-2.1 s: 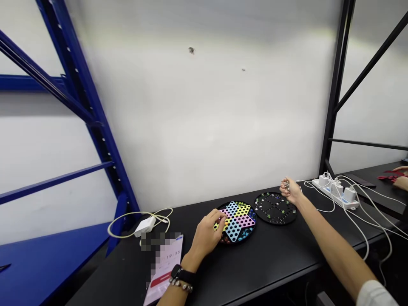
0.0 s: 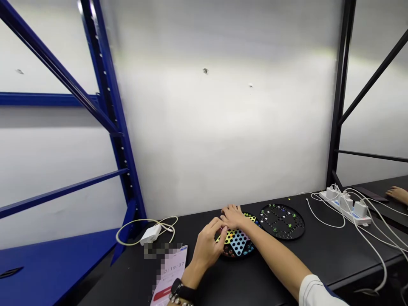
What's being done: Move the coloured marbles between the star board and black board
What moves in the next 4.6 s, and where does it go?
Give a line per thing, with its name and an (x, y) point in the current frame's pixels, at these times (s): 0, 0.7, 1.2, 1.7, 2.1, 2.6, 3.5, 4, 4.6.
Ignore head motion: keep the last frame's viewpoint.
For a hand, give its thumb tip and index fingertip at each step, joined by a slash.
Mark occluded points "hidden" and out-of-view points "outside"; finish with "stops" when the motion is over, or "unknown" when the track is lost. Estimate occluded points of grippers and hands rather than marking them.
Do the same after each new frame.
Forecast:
left hand: (226, 226)/(228, 232) (228, 227)/(229, 233) (227, 227)/(228, 233) (233, 218)/(238, 213) (230, 217)/(235, 215) (228, 212)/(232, 211) (225, 214)/(229, 212) (225, 214)/(228, 213) (235, 202)/(230, 201)
right hand: (221, 216)/(223, 213) (288, 217)/(286, 217) (285, 207)/(284, 210) (271, 226)/(275, 227) (276, 206)/(277, 212) (267, 205)/(269, 202) (260, 212)/(260, 212) stops

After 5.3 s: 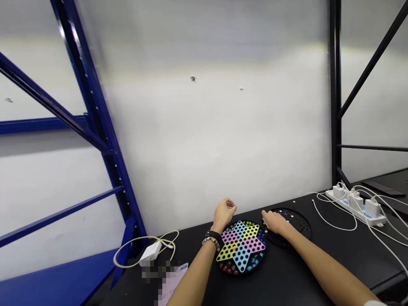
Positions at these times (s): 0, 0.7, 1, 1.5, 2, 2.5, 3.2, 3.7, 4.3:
left hand: (235, 207)/(234, 206) (235, 220)/(240, 219) (190, 218)/(195, 219) (188, 227)/(192, 228) (202, 231)/(206, 232) (205, 233)/(209, 235) (229, 246)/(232, 246) (220, 246)/(223, 246) (220, 247)/(225, 245)
right hand: (264, 219)/(264, 219) (238, 212)/(239, 218) (213, 230)/(215, 236) (219, 242)/(216, 240) (217, 247)/(215, 239) (216, 248)/(213, 239) (268, 218)/(269, 221) (272, 223)/(273, 225) (272, 226)/(274, 228)

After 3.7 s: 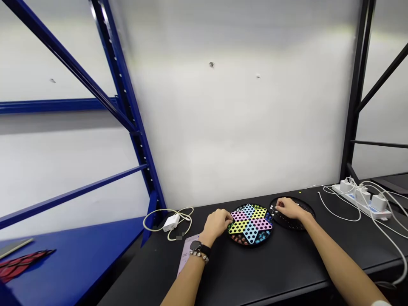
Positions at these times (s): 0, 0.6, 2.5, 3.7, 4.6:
round black board with white printed face: (293, 212) (292, 212) (248, 222) stops
left hand: (230, 221)/(233, 222) (230, 221)/(234, 221) (233, 223)/(232, 214) (245, 225)/(232, 214) (243, 224)/(233, 214)
right hand: (277, 207)/(278, 209) (276, 210)/(278, 212) (260, 214)/(259, 208) (254, 222)/(253, 210) (255, 222)/(254, 210)

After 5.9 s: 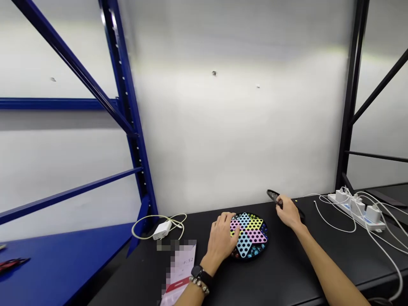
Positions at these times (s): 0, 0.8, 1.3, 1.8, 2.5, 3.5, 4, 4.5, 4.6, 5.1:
round black board with white printed face: (286, 206) (286, 215) stops
left hand: (236, 225)/(236, 216) (238, 228)/(239, 219) (238, 227)/(239, 219) (238, 227)/(239, 220) (237, 227)/(238, 220) (237, 227)/(238, 221) (237, 228)/(239, 221) (238, 229)/(240, 223) stops
right hand: (279, 206)/(278, 204) (258, 224)/(263, 224) (261, 226)/(263, 233) (259, 226)/(262, 233) (258, 227)/(261, 232) (279, 210)/(282, 217) (253, 217)/(252, 212) (244, 217)/(247, 220) (244, 216)/(247, 222) (248, 216)/(252, 225)

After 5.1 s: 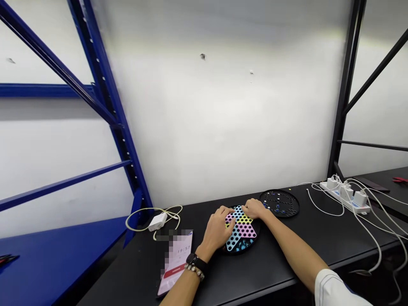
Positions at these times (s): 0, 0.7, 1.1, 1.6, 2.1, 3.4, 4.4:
left hand: (233, 218)/(235, 213) (232, 217)/(235, 213) (236, 226)/(231, 218) (233, 226)/(233, 215) stops
right hand: (243, 206)/(247, 214) (267, 194)/(267, 201) (244, 207)/(242, 202) (247, 203)/(252, 209) (242, 210)/(242, 207) (244, 207)/(246, 212) (264, 194)/(267, 200)

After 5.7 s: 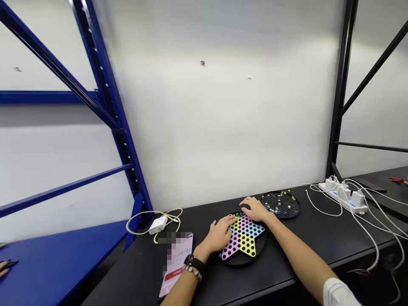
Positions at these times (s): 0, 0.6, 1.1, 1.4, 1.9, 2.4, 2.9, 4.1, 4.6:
right hand: (243, 208)/(241, 207) (235, 216)/(235, 212) (236, 216)/(238, 216) (240, 213)/(243, 217) (243, 216)/(247, 222) (245, 214)/(249, 221) (244, 215)/(247, 221) (250, 205)/(254, 213) (266, 195)/(268, 202)

